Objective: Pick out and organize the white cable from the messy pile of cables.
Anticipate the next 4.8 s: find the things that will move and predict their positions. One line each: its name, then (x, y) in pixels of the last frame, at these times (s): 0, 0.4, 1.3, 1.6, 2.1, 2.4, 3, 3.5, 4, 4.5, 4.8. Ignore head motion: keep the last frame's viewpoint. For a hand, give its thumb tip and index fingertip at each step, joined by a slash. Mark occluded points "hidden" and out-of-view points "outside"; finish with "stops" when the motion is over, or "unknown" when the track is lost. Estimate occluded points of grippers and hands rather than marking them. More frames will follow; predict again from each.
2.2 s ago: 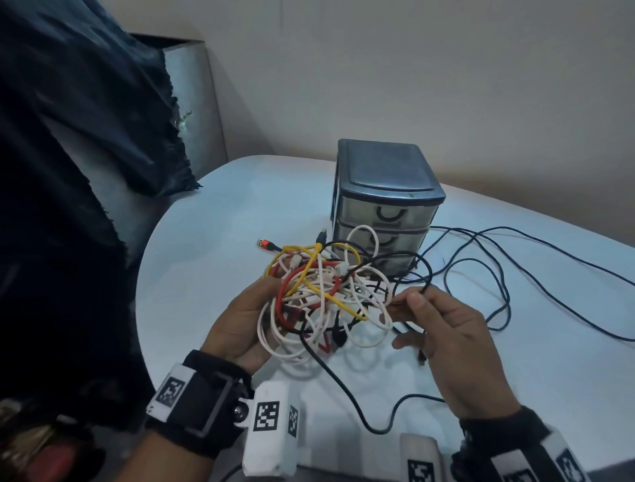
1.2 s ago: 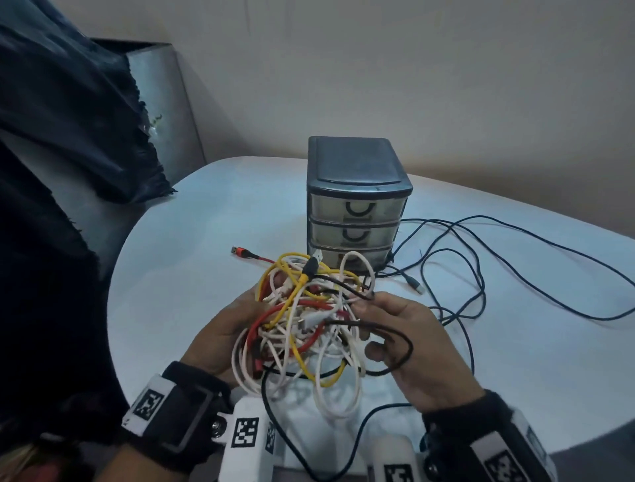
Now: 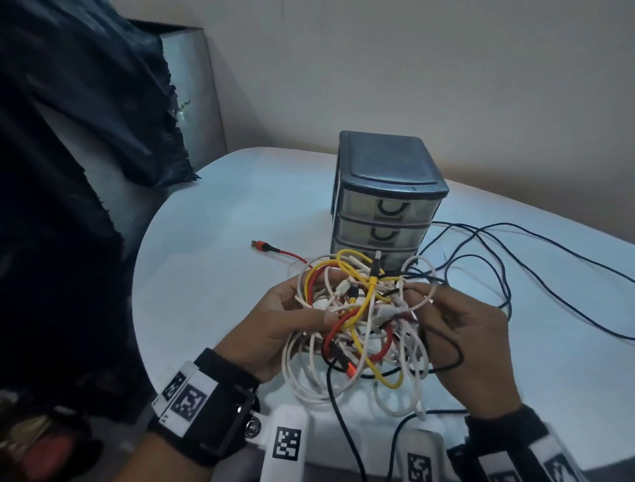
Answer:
tangled bundle of white, yellow and red cables: (355, 320) (360, 315) (356, 314) (343, 301) (348, 298) (299, 270) (341, 298) (332, 288) (320, 276) (330, 284) (338, 293)
black cable: (349, 437) (373, 430) (368, 464) (358, 464) (354, 471) (331, 418) (336, 462) (347, 453) (351, 432) (347, 436) (341, 444)
left hand: (338, 324)/(347, 285) (343, 296)/(349, 286) (336, 292)/(356, 284) (327, 287)/(338, 264) (327, 292)/(334, 262) (271, 265)/(288, 244) (319, 285)/(327, 260) (315, 283)/(319, 255) (298, 278)/(304, 243) (308, 281)/(314, 251) (310, 272)/(312, 256)
right hand: (406, 298)/(399, 289) (410, 294)/(405, 283) (414, 299)/(439, 300) (375, 317)/(374, 331) (377, 323)/(372, 317) (439, 300)/(420, 295) (355, 333)/(349, 323) (380, 295)/(385, 318) (402, 296)/(393, 325) (372, 313)/(365, 319) (381, 316)/(380, 327)

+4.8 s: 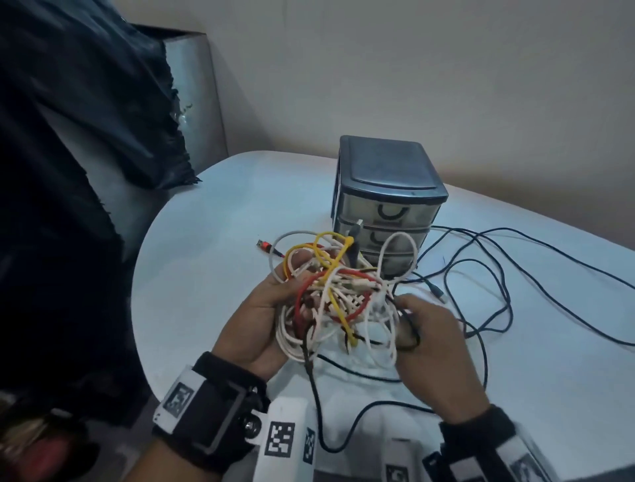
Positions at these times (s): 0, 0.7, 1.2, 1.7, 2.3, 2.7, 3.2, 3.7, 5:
tangled bundle of white, yellow and red cables: (337, 296) (274, 259) (310, 270) (353, 328) (335, 311) (338, 316) (334, 308) (334, 324) (297, 275)
black cable: (339, 448) (356, 369) (357, 381) (371, 415) (354, 413) (361, 417) (362, 418) (361, 433) (355, 395)
left hand: (310, 275)/(312, 260) (231, 260)/(279, 239) (288, 255)/(300, 251) (340, 289)/(349, 295) (321, 286)/(335, 287) (319, 283)/(332, 283) (312, 281)/(324, 279) (324, 297)/(331, 291) (273, 260)/(290, 258)
right hand: (380, 320)/(379, 331) (387, 317)/(379, 326) (400, 301)/(397, 285) (399, 308)/(394, 304) (461, 291)/(462, 260) (399, 305)/(392, 294) (484, 287)/(500, 251) (379, 317)/(374, 315) (442, 282)/(465, 258)

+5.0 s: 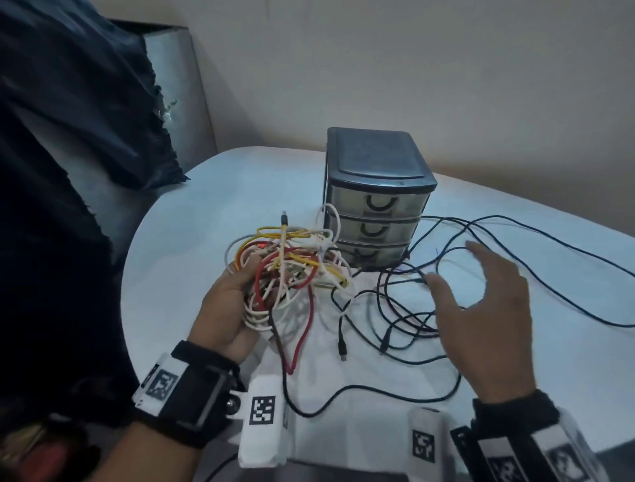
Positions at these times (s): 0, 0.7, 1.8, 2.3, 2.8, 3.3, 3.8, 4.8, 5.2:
tangled bundle of white, yellow and red cables: (288, 270) (268, 261) (250, 250) (229, 254) (255, 249) (246, 250) (275, 275) (247, 261) (229, 264)
black cable: (349, 388) (403, 351) (303, 363) (283, 330) (314, 301) (307, 298) (327, 212) (273, 311) (289, 332)
left hand: (262, 256)/(280, 253) (292, 251)/(246, 245) (265, 248)/(254, 246) (248, 239)/(213, 253) (239, 235)/(235, 232) (231, 235)/(233, 230) (279, 275)/(260, 262) (265, 260)/(248, 267) (225, 248)/(208, 247)
right hand: (432, 272)/(454, 247) (434, 265)/(429, 278) (277, 275)/(294, 273) (287, 323)/(281, 330) (317, 268)/(316, 281) (310, 242)/(299, 241) (353, 191)/(353, 198) (274, 316)/(290, 319) unknown

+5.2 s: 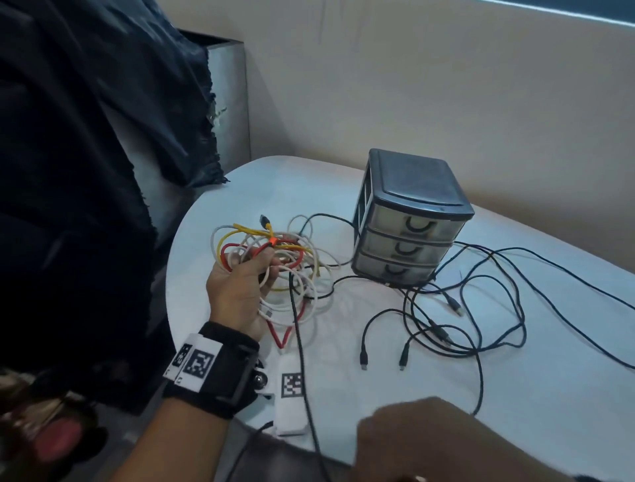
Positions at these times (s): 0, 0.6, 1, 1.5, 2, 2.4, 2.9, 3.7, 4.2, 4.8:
tangled bundle of white, yellow and red cables: (276, 266) (277, 246) (304, 250) (311, 256) (319, 276) (314, 272) (304, 278) (271, 265) (242, 257) (256, 257)
black cable: (332, 336) (354, 371) (355, 232) (373, 249) (398, 220) (471, 168) (449, 179) (384, 310) (557, 221) (322, 285)
left hand: (273, 251)/(260, 248) (261, 231)/(257, 235) (292, 243)/(268, 242) (298, 251)/(264, 253) (314, 273)/(291, 265) (310, 275)/(292, 262) (303, 278)/(290, 267) (264, 247)/(249, 252) (241, 246)/(230, 247) (254, 243)/(241, 242)

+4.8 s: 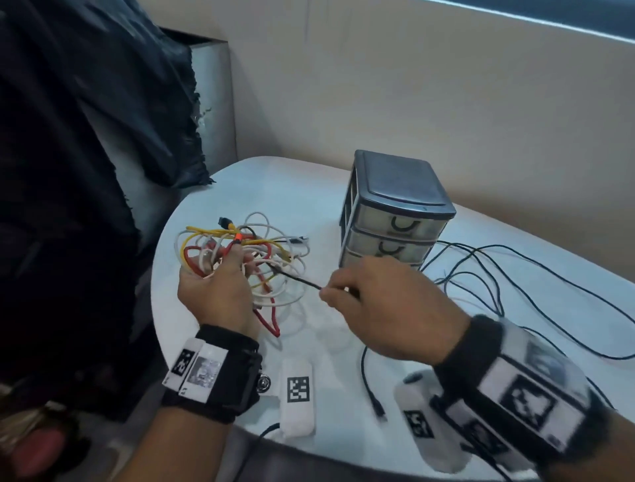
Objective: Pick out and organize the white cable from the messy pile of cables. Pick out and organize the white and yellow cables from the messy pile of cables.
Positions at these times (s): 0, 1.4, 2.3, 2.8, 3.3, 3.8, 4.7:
tangled bundle of white, yellow and red cables: (243, 258) (248, 262) (293, 278) (297, 279) (287, 271) (316, 272) (349, 296)
black cable: (310, 284) (322, 347) (562, 369) (509, 302) (538, 307) stops
small gray three-drawer organizer: (394, 213) (394, 213) (394, 213) (394, 213) (386, 210) (359, 197) (359, 197)
left hand: (241, 245)/(228, 244) (254, 250)/(238, 244) (294, 267)/(282, 261) (297, 267)/(287, 260) (285, 256)/(276, 252) (307, 270)/(282, 266) (341, 307)/(343, 267)
right hand: (318, 283)/(341, 309) (340, 348)/(329, 349) (494, 414)/(504, 408) (535, 332)/(539, 326) (399, 225)/(411, 194) (381, 241)/(361, 243) (398, 311)/(399, 301)

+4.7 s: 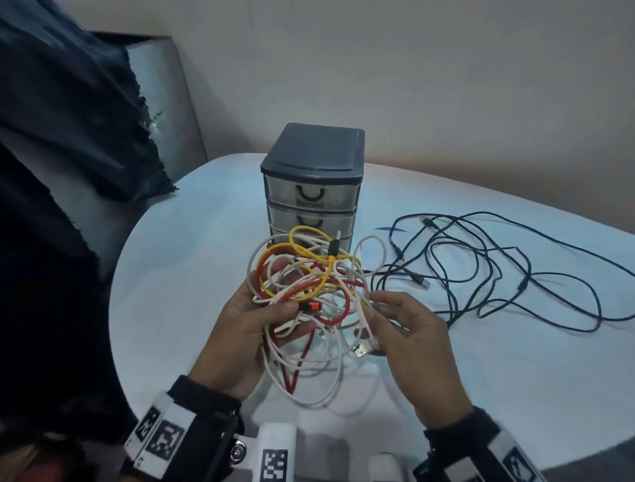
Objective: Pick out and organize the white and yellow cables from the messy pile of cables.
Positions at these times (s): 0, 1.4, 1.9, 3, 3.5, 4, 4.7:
tangled bundle of white, yellow and red cables: (310, 296) (288, 308) (285, 307) (274, 286) hidden hidden (274, 292)
left hand: (299, 311)/(300, 266) (270, 271)/(267, 289) (265, 269)/(269, 275) (252, 277)/(277, 269) unknown
right hand: (366, 305)/(366, 295) (446, 279)/(436, 281) (363, 310)/(360, 305) (453, 273)/(456, 279) unknown

